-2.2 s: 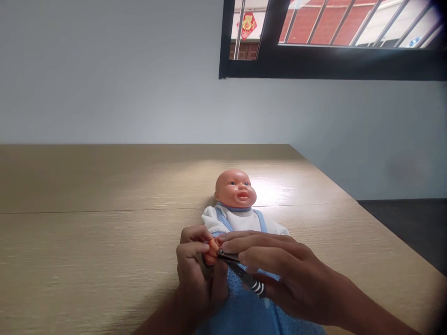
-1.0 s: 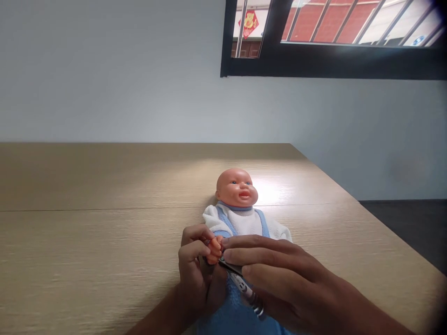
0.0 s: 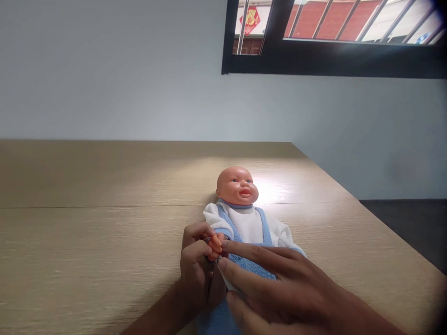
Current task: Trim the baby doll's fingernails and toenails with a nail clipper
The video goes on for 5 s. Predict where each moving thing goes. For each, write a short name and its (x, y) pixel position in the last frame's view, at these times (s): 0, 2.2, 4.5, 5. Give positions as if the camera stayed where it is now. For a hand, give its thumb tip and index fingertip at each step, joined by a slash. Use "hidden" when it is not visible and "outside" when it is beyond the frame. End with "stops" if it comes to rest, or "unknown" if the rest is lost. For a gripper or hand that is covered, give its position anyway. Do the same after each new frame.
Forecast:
metal nail clipper: (228, 282) (361, 274) (366, 303) (346, 303)
baby doll in blue overalls: (246, 244) (264, 279) (272, 248) (268, 248)
left hand: (222, 248)/(215, 257) (235, 278)/(247, 288) (322, 278)/(334, 285) (325, 274)/(342, 282)
right hand: (241, 296)/(221, 282) (378, 283)/(355, 255) (337, 312)/(364, 278) unknown

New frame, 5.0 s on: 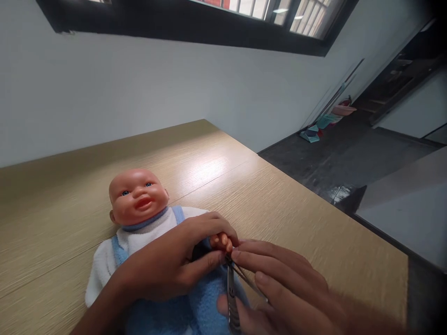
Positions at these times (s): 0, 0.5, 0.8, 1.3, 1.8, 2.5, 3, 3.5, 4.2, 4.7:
metal nail clipper: (240, 284) (228, 293) (223, 290) (223, 285) (230, 278) (239, 267) (241, 260) (230, 270) (231, 265) (226, 265)
baby doll in blue overalls: (168, 265) (164, 266) (162, 269) (162, 274) (166, 265) (165, 271) (164, 274) (163, 273) (164, 276) (162, 281)
left hand: (228, 252)/(241, 252) (226, 251)/(239, 256) (226, 252)/(238, 254) (226, 248)/(239, 251) (230, 245)/(241, 249) (231, 246)/(241, 251) (230, 249)/(238, 255) (228, 246)/(239, 253) (230, 247)/(236, 255) (225, 246)/(223, 237)

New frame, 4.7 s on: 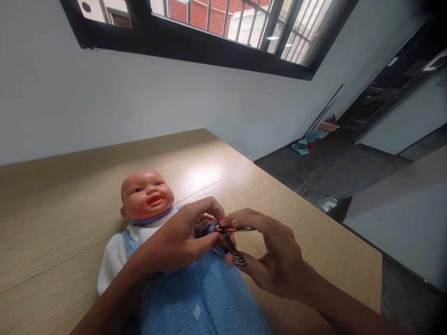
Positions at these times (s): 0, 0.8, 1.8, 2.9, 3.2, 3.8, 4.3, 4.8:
metal nail clipper: (234, 244) (229, 249) (317, 292) hidden hidden hidden hidden hidden
baby doll in blue overalls: (176, 265) (175, 265) (203, 325) outside outside outside outside outside
left hand: (229, 236)/(228, 228) (220, 240)/(222, 237) (218, 277)/(232, 261) outside unknown
right hand: (226, 254)/(230, 226) (222, 254)/(224, 249) (302, 316)/(323, 285) unknown

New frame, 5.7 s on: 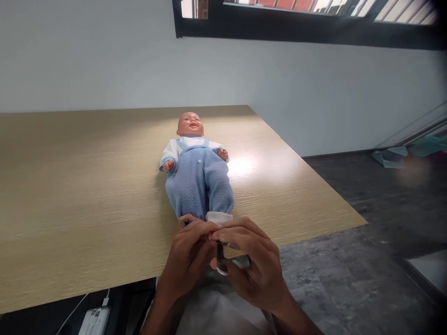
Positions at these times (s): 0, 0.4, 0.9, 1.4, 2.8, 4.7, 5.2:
metal nail clipper: (221, 258) (226, 247) (220, 244) (208, 245) (235, 251) (193, 263) (214, 226)
left hand: (214, 237)/(221, 232) (213, 237)/(224, 233) (213, 238)/(223, 235) (214, 241)/(217, 245) (214, 231)/(223, 225) (214, 237)/(223, 226) (206, 231)/(216, 225)
right hand: (218, 252)/(217, 243) (219, 249)/(221, 232) (215, 242)/(211, 232) (207, 239)/(200, 235) (231, 263)/(228, 234) (203, 269)/(187, 264) (208, 234)/(214, 214)

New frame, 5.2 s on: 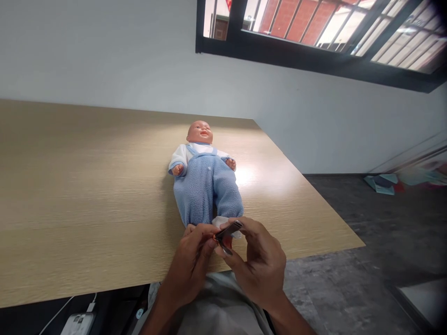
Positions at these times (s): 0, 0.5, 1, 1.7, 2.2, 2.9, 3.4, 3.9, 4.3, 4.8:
metal nail clipper: (226, 234) (212, 232) (206, 231) (233, 231) (238, 227) (238, 225) (224, 227) (231, 226) (236, 228) (234, 230)
left hand: (215, 238)/(223, 233) (214, 240)/(221, 244) (214, 241)/(224, 246) (212, 248)/(224, 246) (212, 248)/(225, 248) (198, 236)/(206, 231) (201, 233)/(208, 229) (208, 223)/(209, 215) (212, 220)/(211, 214) (212, 222)/(211, 213)
right hand: (219, 242)/(227, 222) (207, 235)/(208, 226) (199, 238)/(196, 226) (224, 242)/(232, 222) (236, 230)/(238, 220) (232, 231)/(235, 224) (215, 236)/(222, 231) (232, 230)/(234, 219) (238, 235)/(250, 215) (235, 235)/(241, 221)

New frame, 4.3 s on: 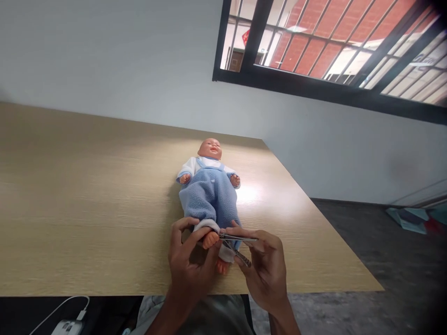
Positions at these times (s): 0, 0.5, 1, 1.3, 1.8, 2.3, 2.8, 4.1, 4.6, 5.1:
metal nail clipper: (235, 247) (233, 249) (227, 253) (222, 258) (223, 262) (219, 261) (211, 265) stops
baby doll in blue overalls: (210, 192) (206, 193) (202, 195) stops
left hand: (213, 235)/(212, 229) (213, 237)/(213, 228) (213, 236)/(215, 227) (213, 235)/(215, 226) (211, 235)/(212, 226) (212, 237)/(213, 229) (210, 237)/(213, 229) (207, 237)/(208, 239) stops
right hand: (237, 255)/(251, 235) (235, 254)/(240, 240) (232, 255)/(219, 252) (230, 256)/(217, 259) (228, 260)/(217, 255) (228, 259)/(216, 265) (218, 260)/(212, 272) (219, 259)/(214, 274) (217, 261)/(212, 273) (219, 264)/(211, 269)

